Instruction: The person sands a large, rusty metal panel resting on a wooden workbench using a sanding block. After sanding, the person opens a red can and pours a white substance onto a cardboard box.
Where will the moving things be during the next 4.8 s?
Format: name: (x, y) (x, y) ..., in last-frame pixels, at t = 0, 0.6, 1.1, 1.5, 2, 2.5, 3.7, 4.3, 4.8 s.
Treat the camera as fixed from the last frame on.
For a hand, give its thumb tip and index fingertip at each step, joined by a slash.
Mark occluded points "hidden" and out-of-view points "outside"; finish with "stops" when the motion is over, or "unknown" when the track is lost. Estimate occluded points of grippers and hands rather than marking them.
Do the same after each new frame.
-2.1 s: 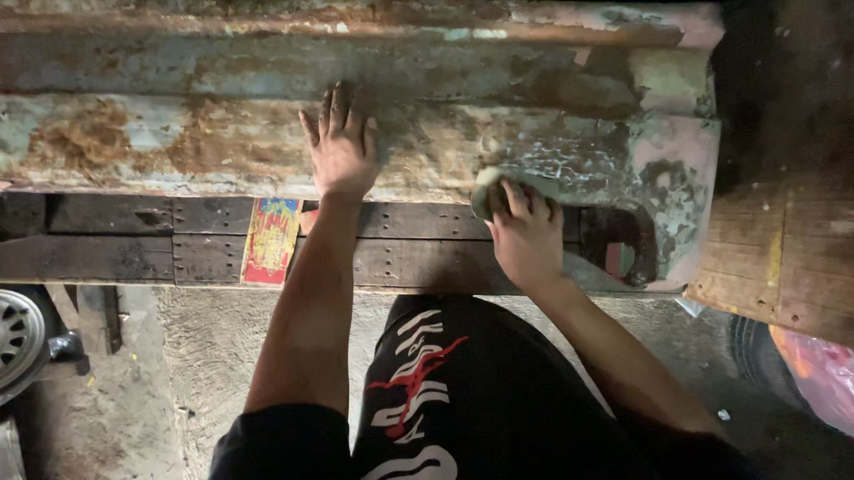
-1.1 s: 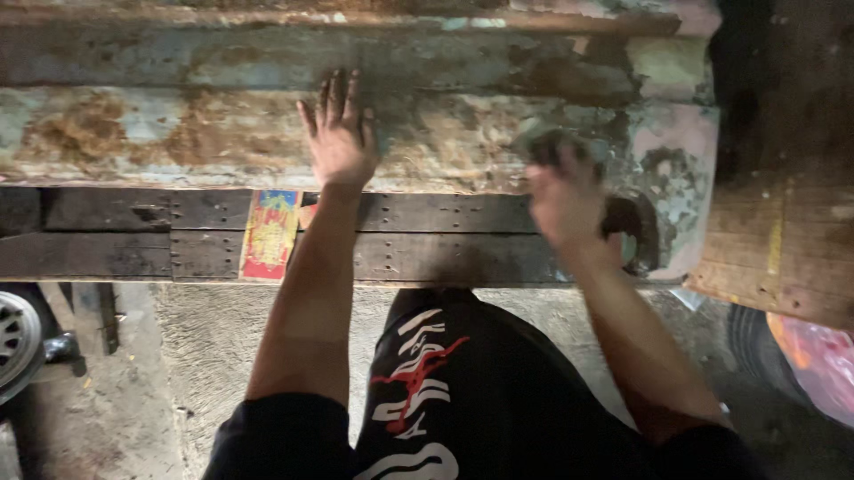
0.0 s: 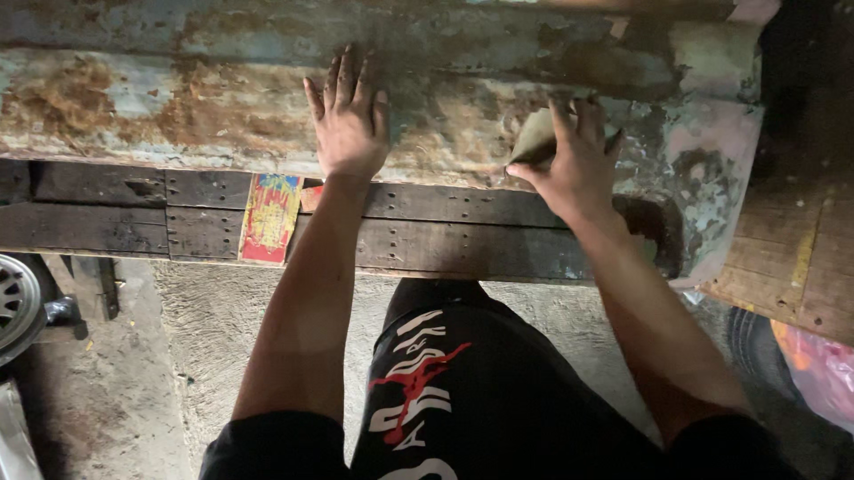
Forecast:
gray-green sanding pad: (554, 139) (547, 155) (589, 121) (610, 123) (619, 120) (620, 121) (509, 171) (512, 168) (470, 184)
left hand: (380, 95)/(370, 51) (379, 98)/(371, 53) (377, 87)/(369, 43) (376, 83)/(365, 45) (510, 198)/(514, 147) (517, 219)/(513, 174) (364, 112)/(335, 66) (358, 104)/(338, 62) (367, 104)/(342, 61)
right hand: (506, 176)/(555, 95) (507, 173)/(566, 126) (557, 135)/(641, 95) (560, 164)/(594, 125) (593, 154)/(597, 135) (592, 151)/(595, 135) (488, 200)/(482, 180) (489, 198)/(478, 170) (463, 208)/(455, 182)

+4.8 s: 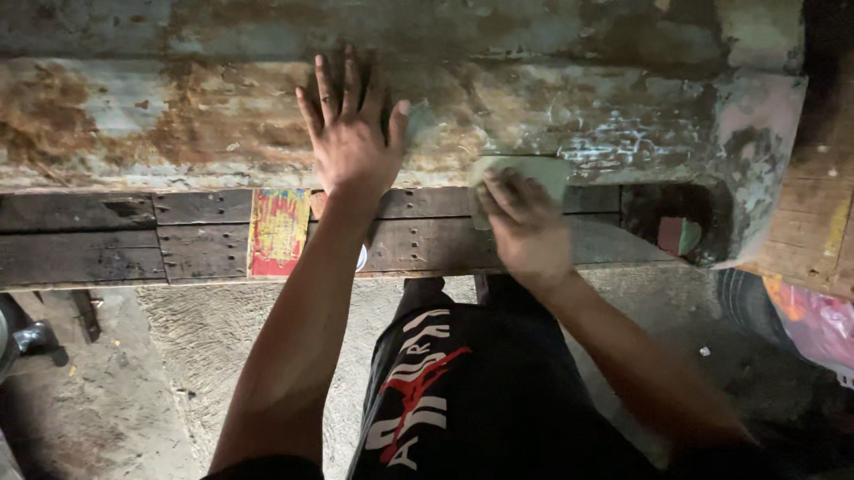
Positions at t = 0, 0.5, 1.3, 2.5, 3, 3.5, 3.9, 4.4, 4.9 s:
gray-green sanding pad: (518, 187) (523, 182) (531, 178) (526, 168) (525, 187) (556, 155) (633, 169) (688, 159) (697, 140)
left hand: (403, 101)/(373, 53) (402, 104)/(375, 59) (404, 105)/(377, 62) (397, 105)/(369, 58) (398, 108)/(367, 57) (402, 96)/(374, 44) (407, 95)/(382, 45) (428, 113)/(404, 72) (494, 116)/(480, 64)
right hand: (510, 213)/(501, 185) (504, 215)/(491, 189) (508, 214)/(495, 192) (494, 210)/(486, 174) (491, 229)/(483, 190) (527, 202)/(524, 180) (614, 183)/(612, 180) (640, 193)/(633, 166) (661, 170)/(666, 157)

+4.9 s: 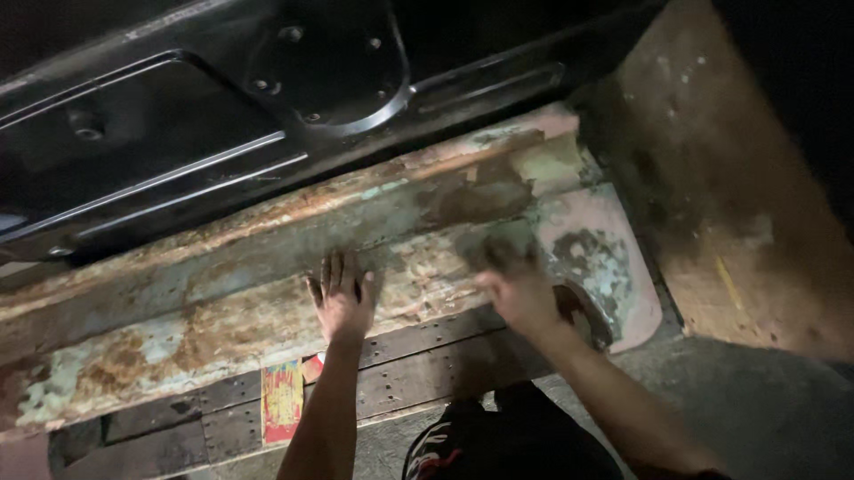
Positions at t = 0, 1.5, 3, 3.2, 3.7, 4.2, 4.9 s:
gray-green sanding pad: (499, 248) (487, 218) (469, 229) (453, 250) (427, 265) (434, 265) (474, 224)
left hand: (367, 275)/(346, 248) (359, 278)/(334, 252) (344, 271)/(332, 245) (361, 278)/(347, 249) stops
right hand: (484, 276)/(485, 266) (479, 251)/(484, 247) (467, 251)/(483, 253) (456, 268)/(468, 253) (436, 284)/(448, 276) (430, 293)/(428, 274) (452, 251)/(452, 237)

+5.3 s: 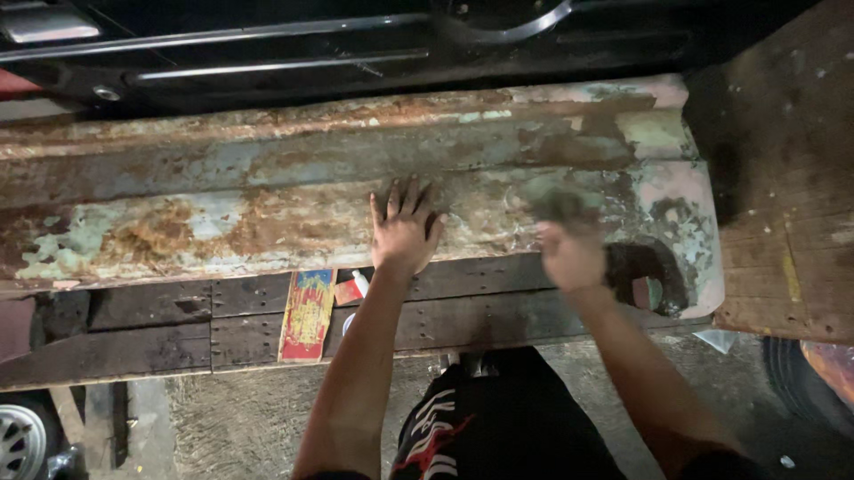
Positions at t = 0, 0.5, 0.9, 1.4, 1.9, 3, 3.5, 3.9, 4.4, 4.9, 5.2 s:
gray-green sanding pad: (563, 208) (573, 212) (534, 217) (517, 215) (576, 193) (490, 237) (400, 232) (384, 229) (382, 230) (371, 222) (349, 230)
left hand: (443, 219)/(430, 183) (444, 217)/(431, 183) (444, 215)/(431, 182) (441, 218)/(430, 188) (446, 212)/(433, 175) (327, 215)/(314, 187) (291, 221)/(274, 193) (277, 217)/(271, 191) (260, 217)/(236, 191) stops
right hand: (541, 226)/(538, 225) (551, 235)/(549, 232) (520, 249)/(515, 234) (512, 243)/(502, 217) (558, 214)/(560, 226) (483, 271)/(469, 249) (400, 268)/(385, 248) (385, 258)/(366, 241) (384, 257)/(364, 237) (372, 248)/(370, 241) (345, 254)/(343, 240)

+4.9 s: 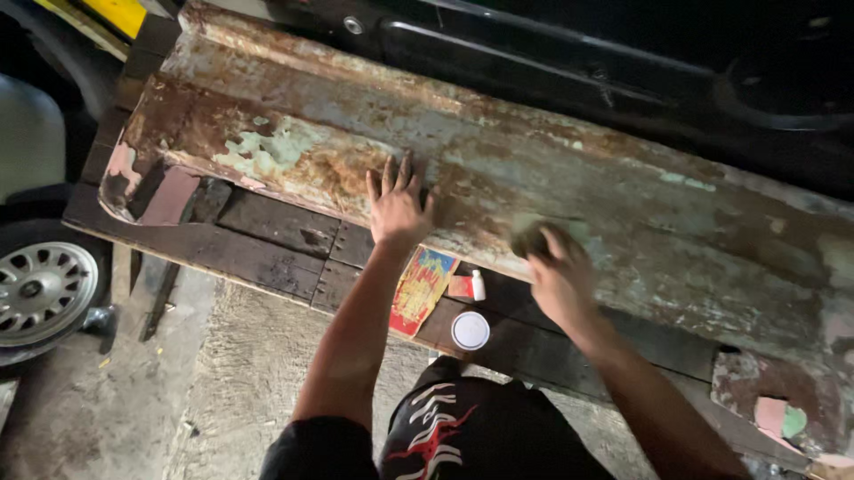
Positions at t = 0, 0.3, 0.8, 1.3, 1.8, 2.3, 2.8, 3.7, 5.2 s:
gray-green sanding pad: (540, 240) (512, 237) (523, 245) (521, 243) (535, 247) (545, 252) (560, 262) (543, 230) (597, 204)
left hand: (436, 194)/(419, 159) (434, 192)/(421, 157) (434, 194)/(420, 160) (434, 194)/(421, 160) (435, 194)/(422, 160) (437, 193)/(421, 160) (437, 194)/(424, 164) (442, 194)/(428, 164) (453, 181)/(439, 149)
right hand: (530, 263)/(530, 256) (498, 256)/(500, 243) (511, 270)/(510, 258) (508, 268)/(505, 238) (518, 283)/(516, 255) (529, 289)/(522, 262) (542, 290)/(537, 264) (538, 264)/(521, 238) (581, 212)/(586, 204)

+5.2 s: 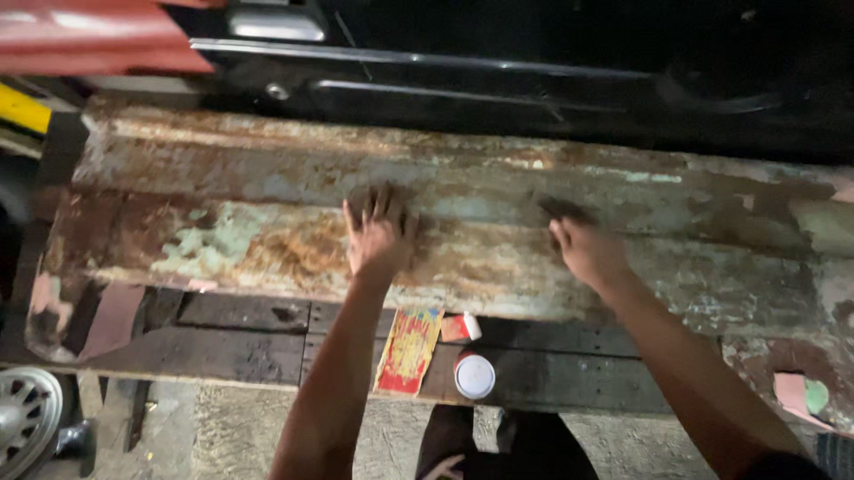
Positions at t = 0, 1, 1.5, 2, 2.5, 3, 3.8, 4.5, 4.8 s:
gray-green sanding pad: (563, 213) (585, 234) (603, 232) (495, 175) (499, 165) (497, 166) (589, 169) (591, 169) (515, 172)
left hand: (415, 214)/(395, 183) (413, 222)/(403, 195) (419, 228)/(408, 193) (416, 230)/(410, 199) (421, 233)/(411, 197) stops
right hand: (548, 225)/(552, 214) (570, 258)/(565, 233) (588, 238)/(583, 235) (473, 189)/(465, 185) (493, 185)/(489, 177) (490, 188)/(493, 187) (570, 182)/(574, 192) (580, 190)/(574, 184) (520, 197)/(513, 194)

